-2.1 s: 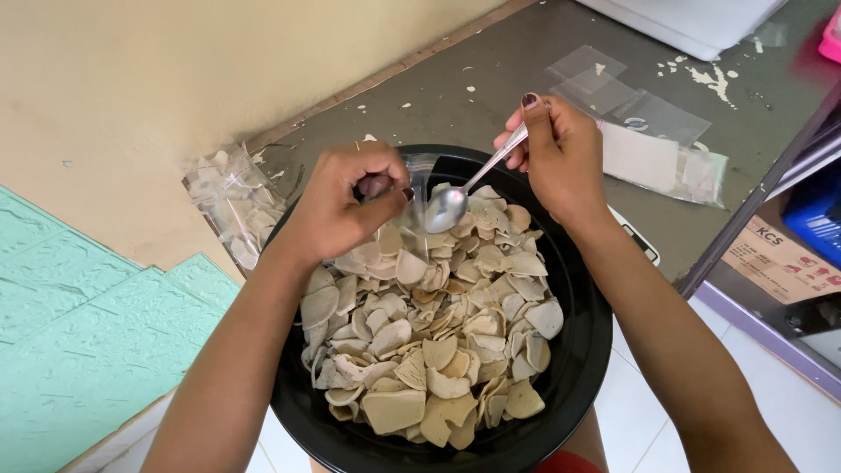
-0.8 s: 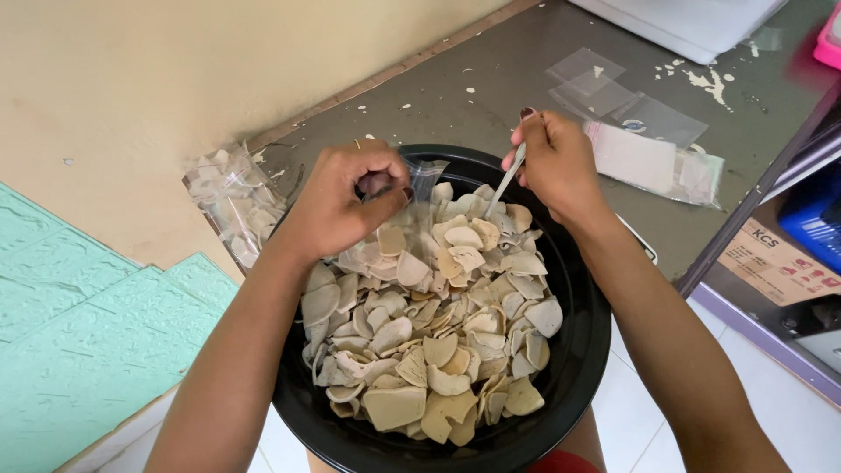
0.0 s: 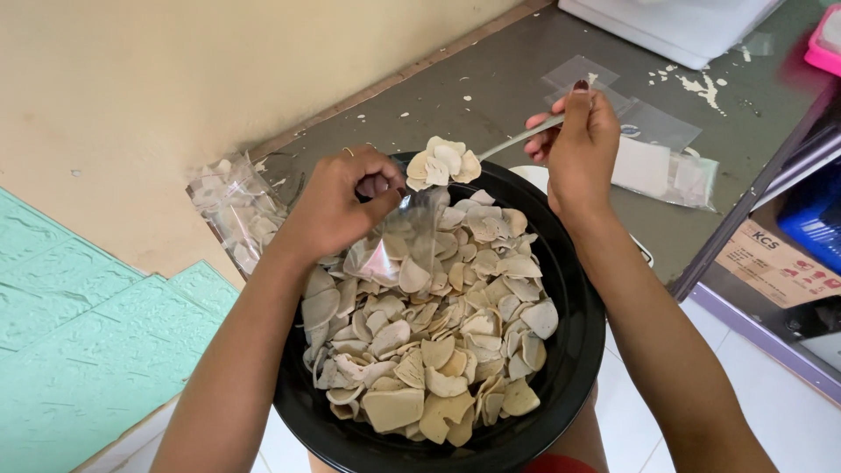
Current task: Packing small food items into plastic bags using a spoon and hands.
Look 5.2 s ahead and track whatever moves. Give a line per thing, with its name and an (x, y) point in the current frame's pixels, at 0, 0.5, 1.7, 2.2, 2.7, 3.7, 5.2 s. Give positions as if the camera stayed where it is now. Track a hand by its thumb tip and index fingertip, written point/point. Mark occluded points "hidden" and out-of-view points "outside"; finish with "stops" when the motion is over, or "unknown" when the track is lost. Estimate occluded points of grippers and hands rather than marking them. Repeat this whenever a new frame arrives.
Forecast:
metal spoon: (499, 147) (472, 170) (445, 186) (507, 99) (483, 166) (468, 192) (493, 145)
small clear plastic bag: (398, 239) (399, 246) (403, 238) (405, 222) (372, 184) (379, 190) (395, 236)
left hand: (396, 195)/(401, 194) (411, 201)/(419, 195) (416, 201)/(424, 195) (408, 193)/(416, 185) (376, 156)/(383, 150) (384, 155)/(385, 156) (399, 199)/(410, 196)
right hand: (579, 94)/(561, 112) (520, 102)/(499, 121) (482, 144)/(472, 146) (592, 81)/(566, 83) (532, 99)/(511, 120) (501, 127)/(484, 148) (566, 93)/(545, 111)

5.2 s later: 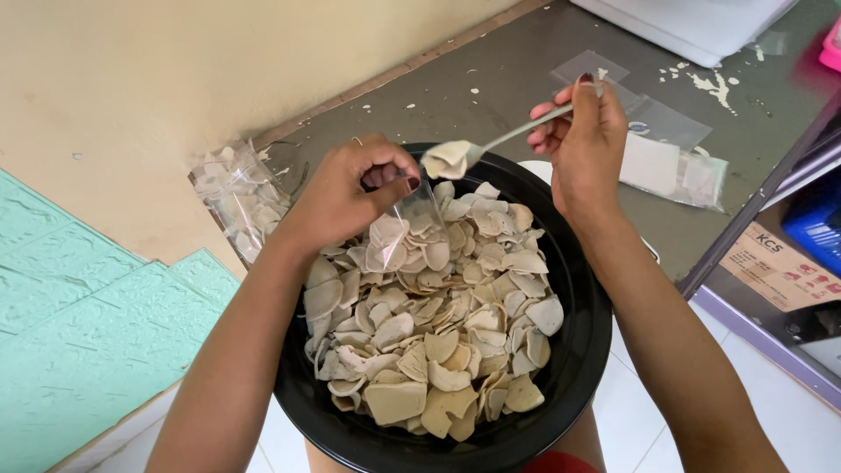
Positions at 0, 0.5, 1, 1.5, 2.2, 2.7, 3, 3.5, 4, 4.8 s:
metal spoon: (506, 137) (491, 139) (496, 131) (494, 150) (529, 117) (528, 117) (522, 126) (520, 134) (489, 175) (481, 185)
small clear plastic bag: (405, 226) (410, 224) (412, 225) (415, 224) (436, 232) (428, 209) (409, 163) (406, 151) (399, 134) (391, 128)
left hand: (409, 189)/(421, 186) (416, 189)/(429, 186) (418, 190)/(431, 184) (426, 207)/(412, 150) (424, 263)/(445, 199) (428, 247)/(448, 181) (420, 201)/(426, 167) (421, 212)/(427, 163) (411, 190)/(405, 153) (408, 195)/(383, 130)
right hand: (583, 84)/(561, 102) (555, 88)/(536, 108) (574, 85)/(550, 100) (568, 90)/(543, 111) (633, 79)/(598, 92) (631, 78)/(594, 94) (618, 77)/(581, 97) (608, 76)/(575, 99) (522, 105)/(510, 128) (511, 114)/(498, 142)

